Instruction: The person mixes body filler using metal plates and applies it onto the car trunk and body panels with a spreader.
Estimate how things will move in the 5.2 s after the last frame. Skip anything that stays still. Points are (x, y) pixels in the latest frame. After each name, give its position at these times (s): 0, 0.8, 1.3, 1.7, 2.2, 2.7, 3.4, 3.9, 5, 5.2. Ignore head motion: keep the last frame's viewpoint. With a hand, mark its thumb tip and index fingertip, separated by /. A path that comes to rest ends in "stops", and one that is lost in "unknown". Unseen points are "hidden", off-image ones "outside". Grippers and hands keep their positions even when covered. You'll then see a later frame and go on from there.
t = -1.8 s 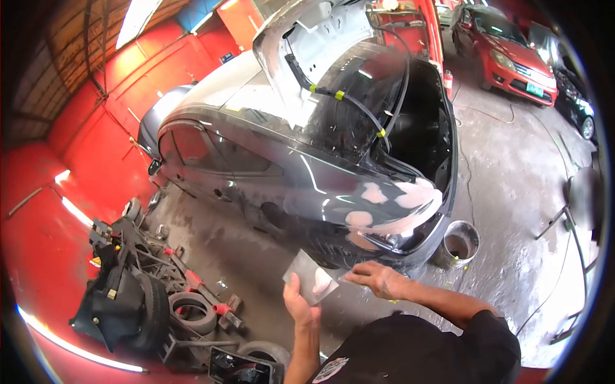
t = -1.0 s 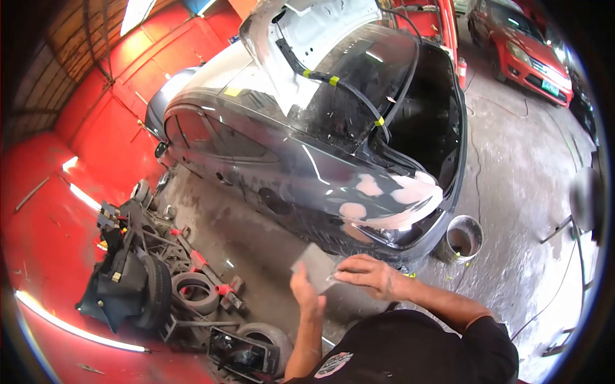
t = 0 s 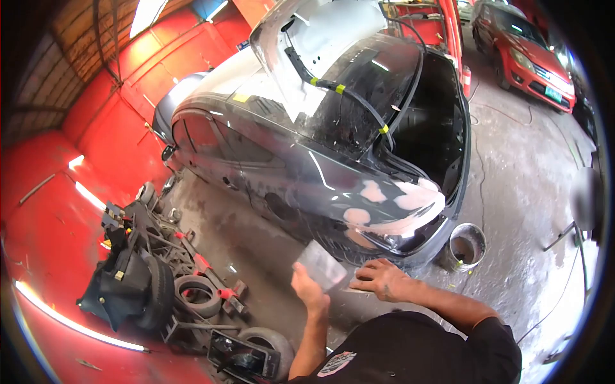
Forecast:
metal plate with pink filler: (320, 266) (333, 270) (306, 262) (330, 271) (327, 266) (316, 257) (334, 264) (341, 241) (324, 158) (326, 161)
plain metal mixing plate: (356, 285) (343, 263) (353, 280) (352, 269) (344, 271) (360, 263) (377, 228) (344, 211) (335, 134) (336, 136)
black spreader: hidden hidden hidden hidden hidden hidden hidden hidden (343, 157) (357, 150)
left hand: (295, 264)/(310, 257) (311, 263)/(329, 260) (276, 264)/(293, 256) (312, 266)/(323, 258) (307, 262)/(325, 256) (295, 253)/(308, 246) (314, 260)/(327, 247) (324, 233)/(337, 226) (311, 146)/(325, 144) (312, 148)/(326, 146)
right hand: (373, 286)/(351, 284) (355, 272)/(334, 265) (370, 283)/(351, 280) (369, 273)/(345, 266) (350, 286)/(338, 279) (378, 272)/(360, 259) (384, 226)/(372, 218) (397, 192)/(399, 172) (353, 165)/(338, 153) (361, 155)/(357, 139)

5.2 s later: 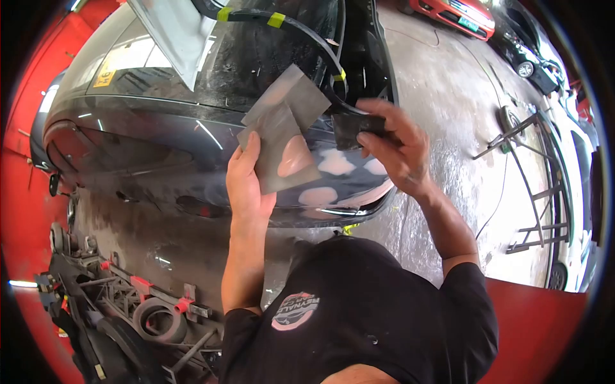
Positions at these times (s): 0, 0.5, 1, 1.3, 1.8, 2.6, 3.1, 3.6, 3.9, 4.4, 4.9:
metal plate with pink filler: (279, 149) (283, 164) (274, 157) (259, 145) (263, 134) (272, 129) (260, 130) (261, 133) (245, 125) (251, 155) (244, 166)
plain metal mixing plate: (288, 101) (290, 120) (289, 114) (277, 106) (283, 97) (291, 92) (280, 93) (278, 96) (255, 85) (260, 114) (255, 126)
black spreader: (357, 132) (363, 134) (370, 147) (353, 137) (342, 144) (318, 147) (295, 147) (294, 150) (316, 141) (255, 16) outside
left hand: (251, 134)/(269, 121) (256, 152)/(268, 138) (250, 140)/(264, 131) (236, 127)/(252, 122) (244, 112)/(261, 110) (255, 108)/(268, 107) (245, 108)/(263, 107) (248, 114)/(264, 110) (222, 110)/(236, 105) (232, 137)/(248, 130) (225, 153)/(243, 147)
right hand: (363, 139)/(355, 112) (371, 146)/(360, 123) (371, 154)/(365, 141) (350, 141)/(352, 124) (352, 148)/(343, 140) (327, 167)/(314, 146) (310, 171)/(285, 153) (310, 179)/(290, 155) (325, 151)/(320, 134) (280, 18)/(262, 10) outside

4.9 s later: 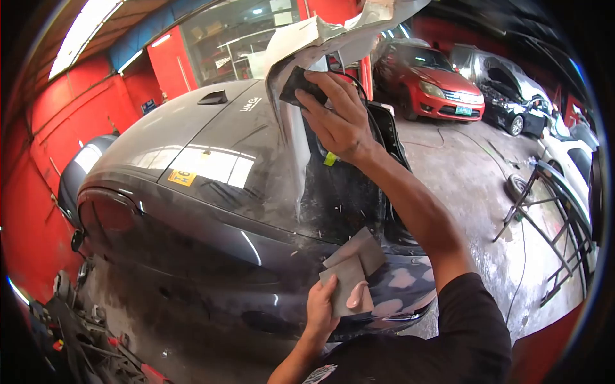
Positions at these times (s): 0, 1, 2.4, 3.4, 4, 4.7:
metal plate with pink filler: (347, 286) (348, 281) (265, 256) (280, 251) stops
plain metal mixing plate: (356, 254) (359, 252) (253, 217) (264, 213) stops
black spreader: (302, 88) (310, 84) (317, 239) (293, 92) (295, 86) (348, 69)
left hand: (332, 276)/(343, 271) (336, 272)/(345, 267) (238, 257)/(247, 240) (253, 251)/(261, 237) (252, 254)/(260, 240) (251, 253)/(256, 240)
right hand: (311, 111)/(302, 92) (321, 105)/(308, 86) (336, 249)/(316, 245) (317, 108)/(298, 98) (318, 105)/(300, 93) (352, 91)/(348, 74)

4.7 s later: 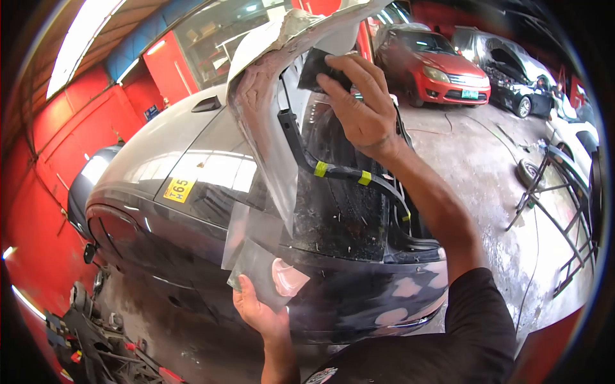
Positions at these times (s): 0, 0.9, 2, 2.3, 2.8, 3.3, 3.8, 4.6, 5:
metal plate with pink filler: (267, 276) (253, 273) (248, 282) (244, 283) (242, 285) (243, 285) (237, 286) (225, 273) (225, 272)
plain metal mixing plate: (252, 236) (242, 233) (236, 241) (231, 243) (230, 244) (231, 244) (225, 247) (217, 235) (217, 233)
black spreader: (322, 71) (303, 51) (306, 58) (316, 56) (314, 52) (306, 53) (293, 77) (293, 75) (280, 75)
left hand: (239, 278)/(245, 263) (225, 272)/(232, 256) (219, 281)/(227, 268) (216, 282)/(223, 269) (213, 283)/(220, 268) (214, 285)/(223, 275) (210, 286)/(217, 274) (198, 270)/(209, 259) (199, 268)/(209, 258)
right hand: (331, 96)/(320, 79) (299, 81)/(297, 57) (297, 85)/(302, 62) (305, 83)/(313, 59) (303, 79)/(308, 56) (296, 79)/(305, 55) (280, 102)/(290, 77) (276, 95)/(283, 72) (267, 99)/(269, 76)

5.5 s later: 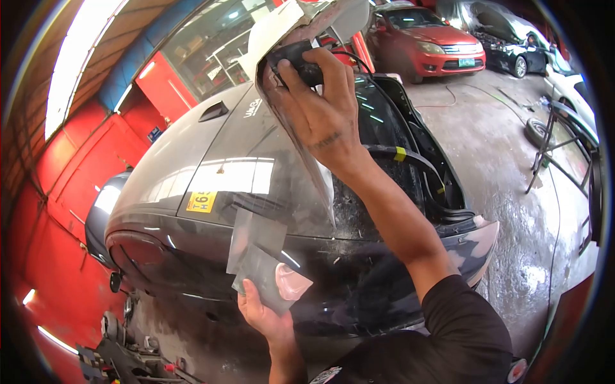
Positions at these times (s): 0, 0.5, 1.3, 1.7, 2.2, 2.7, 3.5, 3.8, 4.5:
metal plate with pink filler: (271, 280) (275, 281) (275, 282) (271, 280) (272, 279) (271, 279) (287, 284) (289, 289) (290, 292)
plain metal mixing plate: (256, 240) (259, 241) (259, 242) (255, 240) (257, 239) (255, 240) (267, 247) (266, 252) (268, 256)
black spreader: (294, 64) (289, 84) (320, 50) (307, 47) (313, 53) (303, 52) (301, 114) (298, 112) (286, 69)
left hand: (242, 282)/(249, 266) (246, 283)/(253, 268) (247, 284)/(254, 270) (242, 283)/(249, 270) (243, 280)/(252, 268) (242, 281)/(250, 269) (259, 290)/(267, 274) (260, 295)/(268, 279) (261, 299)/(269, 282)
right hand: (286, 95)/(285, 70) (294, 113)/(286, 92) (317, 80)/(318, 57) (302, 76)/(302, 56) (302, 80)/(304, 61) (305, 82)/(305, 66) (338, 116)/(314, 111) (334, 109)/(311, 106) (324, 76)/(293, 68)

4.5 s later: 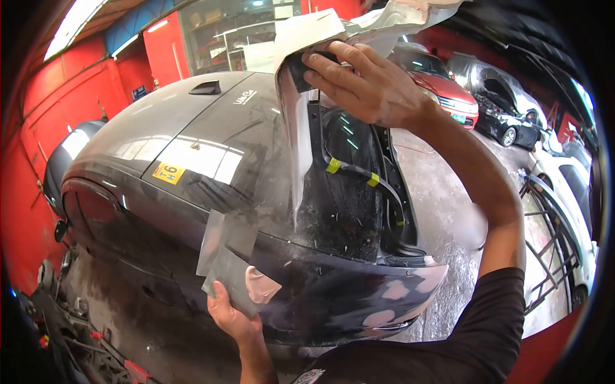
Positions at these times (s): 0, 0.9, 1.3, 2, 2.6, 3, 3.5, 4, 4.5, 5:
metal plate with pink filler: (240, 282) (246, 279) (248, 276) (252, 274) (248, 271) (238, 276) (235, 276) (234, 276) (236, 276) (242, 273)
plain metal mixing plate: (227, 242) (232, 237) (234, 234) (239, 231) (233, 228) (222, 234) (219, 234) (219, 235) (222, 234) (228, 230)
black spreader: (307, 71) (344, 58) (364, 53) (404, 48) (330, 95) (304, 99) (304, 77) (320, 66) (341, 61) (368, 55)
left hand: (211, 283)/(221, 267) (216, 279)/(225, 264) (219, 276)/(228, 261) (223, 273)/(230, 258) (218, 272)/(224, 255) (208, 277)/(215, 262) (206, 276)/(215, 260) (204, 278)/(214, 261) (207, 275)/(217, 260) (211, 272)/(220, 257)
right hand: (336, 89)/(315, 72) (368, 81)/(351, 61) (378, 74)/(371, 56) (416, 72)/(409, 54) (342, 124)/(337, 102) (335, 118)/(320, 103) (326, 94)/(316, 80) (341, 88)/(331, 70) (361, 83)/(350, 63) (384, 78)/(375, 58)

